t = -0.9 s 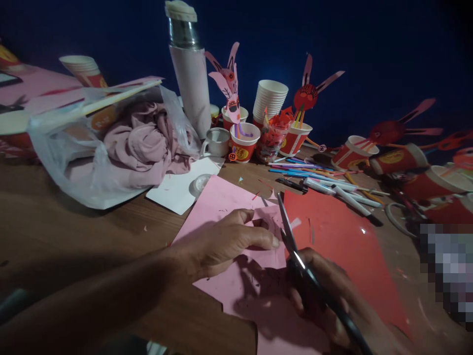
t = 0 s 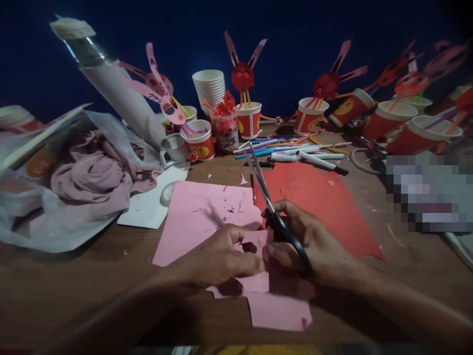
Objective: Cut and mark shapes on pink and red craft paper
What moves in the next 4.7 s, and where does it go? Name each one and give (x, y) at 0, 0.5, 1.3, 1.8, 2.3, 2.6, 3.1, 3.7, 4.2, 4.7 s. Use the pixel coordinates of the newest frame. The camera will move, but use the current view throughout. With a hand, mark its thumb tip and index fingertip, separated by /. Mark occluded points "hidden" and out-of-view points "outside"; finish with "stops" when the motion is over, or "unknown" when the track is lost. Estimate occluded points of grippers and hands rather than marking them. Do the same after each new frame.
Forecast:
black-handled scissors: (271, 210) (275, 209) (279, 197) (276, 213) (273, 231) (264, 237) (259, 232) stops
small pink paper cutout: (255, 259) (257, 254) (247, 240) (199, 192) (201, 193) (203, 194) (229, 213) (230, 214) stops
left hand: (266, 266)/(263, 263) (270, 257)/(269, 263) (255, 231)/(253, 233) (200, 184)/(197, 190) (205, 184)/(203, 192) (208, 187)/(205, 196) (229, 203)/(231, 207) (232, 205)/(229, 214) (233, 208)/(235, 210) (233, 206)/(228, 215)
right hand: (268, 256)/(268, 223) (275, 250)/(272, 221) (266, 230)/(275, 216) unknown

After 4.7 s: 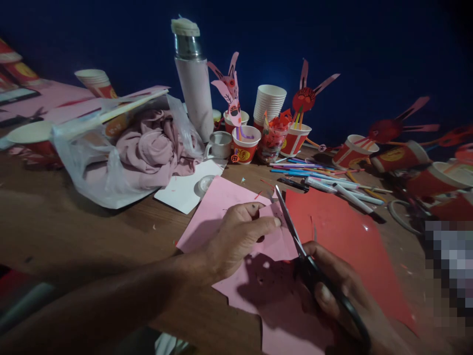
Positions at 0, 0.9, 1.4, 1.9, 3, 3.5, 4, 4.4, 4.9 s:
black-handled scissors: (303, 254) (305, 257) (305, 259) (307, 263) (318, 260) (329, 243) (334, 266) (398, 231) outside
small pink paper cutout: (277, 230) (274, 234) (271, 237) (267, 241) (267, 251) (290, 303) (325, 337) (350, 264) (411, 219)
left hand: (281, 221)/(273, 227) (280, 225)/(279, 225) (276, 231)/(277, 232) (275, 232)/(278, 233) (277, 245)/(272, 245) (306, 299)/(290, 298) (329, 325)/(330, 333) (332, 222)/(318, 219) (467, 264)/(431, 241)
right hand: (317, 287)/(303, 278) (317, 292)/(302, 280) (311, 291)/(303, 283) (303, 295)/(305, 284) (325, 291)/(322, 278) (333, 293)/(323, 264) (344, 317)/(337, 288) (387, 278)/(388, 247) (463, 238)/(449, 218)

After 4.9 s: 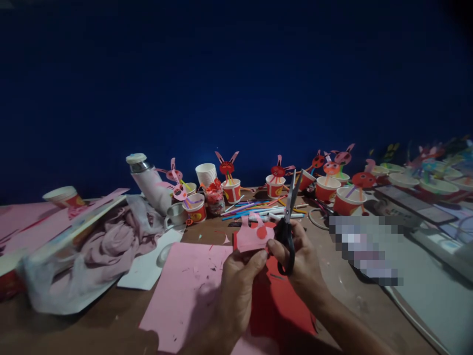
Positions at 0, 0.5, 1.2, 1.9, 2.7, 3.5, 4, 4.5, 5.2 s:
black-handled scissors: (287, 221) (282, 225) (260, 243) (249, 260) (252, 261) (253, 263) (254, 263) (255, 263) (261, 247)
small pink paper cutout: (253, 236) (252, 236) (215, 227) (214, 229) (221, 230) (222, 231) (223, 232) stops
left hand: (271, 250)/(268, 243) (265, 245)/(265, 242) (226, 234)/(227, 235) (225, 237)/(228, 241) (232, 242)/(236, 240) (231, 243)/(236, 241) (230, 246)/(235, 246) (230, 247)/(236, 246) (234, 248)/(235, 255)
right hand: (265, 238)/(274, 227) (264, 240)/(273, 231) (262, 256)/(257, 254) (251, 278)/(251, 277) (254, 280)/(253, 274) (255, 286)/(254, 276) (258, 285)/(257, 276) (258, 286)/(257, 277) (269, 269)/(260, 263)

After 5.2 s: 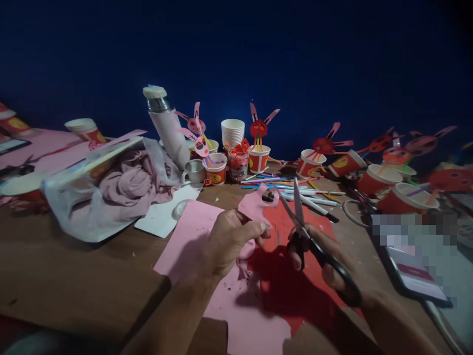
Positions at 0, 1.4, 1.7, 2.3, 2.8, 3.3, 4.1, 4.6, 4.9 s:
black-handled scissors: (305, 234) (317, 223) (314, 224) (303, 226) (283, 252) (285, 257) stops
small pink paper cutout: (258, 206) (292, 224) (288, 226) (261, 206) (244, 198) (240, 200) (237, 202) stops
left hand: (267, 226)/(267, 234) (294, 246)/(287, 251) (293, 244)/(285, 250) (262, 223)/(263, 226) (241, 218)/(242, 220) (238, 217)/(235, 222) (234, 219)/(233, 223) stops
right hand: (320, 268)/(297, 250) (298, 248)/(303, 226) (295, 248)/(301, 227) (303, 244)/(298, 242) (292, 276)/(284, 269) (289, 287)/(287, 273) (283, 288)/(285, 275) stops

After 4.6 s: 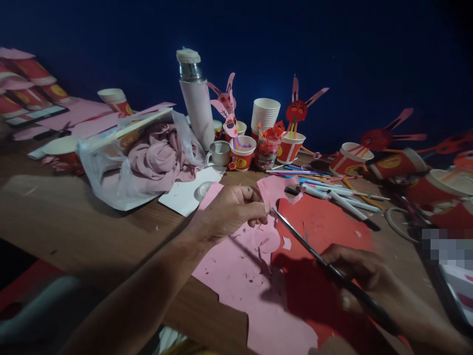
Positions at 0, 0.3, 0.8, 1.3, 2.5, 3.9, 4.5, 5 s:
black-handled scissors: (326, 265) (324, 264) (320, 262) (317, 261) (306, 257) (307, 257) (318, 264) (340, 229)
small pink paper cutout: (275, 191) (274, 190) (272, 188) (272, 188) (270, 185) (277, 193) (265, 181) (299, 219)
left hand: (269, 209)/(267, 214) (269, 209)/(267, 214) (269, 207)/(266, 212) (266, 208)/(263, 213) (268, 207)/(267, 212) (275, 215)/(273, 220) (267, 200)/(264, 207) (296, 237)/(292, 245)
right hand: (326, 299)/(320, 280) (325, 297)/(319, 279) (324, 296)/(318, 280) (315, 291)/(311, 280) (301, 283)/(301, 278) (302, 282)/(304, 277) (332, 305)/(312, 280) (319, 251)/(323, 233)

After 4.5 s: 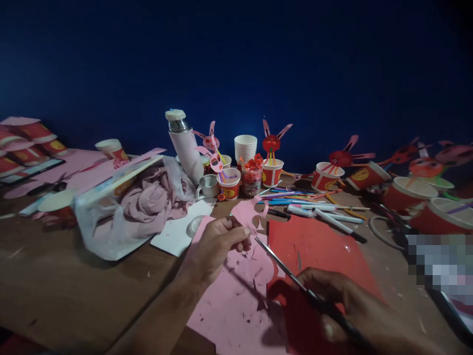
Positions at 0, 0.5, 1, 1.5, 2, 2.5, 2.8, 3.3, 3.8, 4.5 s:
black-handled scissors: (305, 290) (318, 251) (312, 257) (311, 257) (316, 256) (311, 287) (311, 285) (306, 284) (299, 283) (296, 278)
small pink paper cutout: (247, 213) (283, 245) (290, 254) (290, 256) (278, 244) (255, 224) (253, 222) (257, 226) (269, 232) (279, 238)
left hand: (251, 231)/(249, 238) (283, 264)/(282, 273) (290, 273)/(284, 284) (281, 261)/(279, 271) (268, 246)/(266, 254) (246, 228)/(245, 235) (244, 230)/(242, 235) (250, 230)/(249, 237) (261, 239)/(265, 245) (265, 245)/(267, 252)
right hand: (319, 334)/(303, 309) (301, 277)/(305, 257) (300, 273)/(304, 259) (300, 273)/(302, 259) (310, 282)/(307, 264) (321, 321)/(309, 301) (321, 324)/(307, 302) (315, 317)/(303, 298) (304, 316)/(295, 300) (310, 313)/(299, 302)

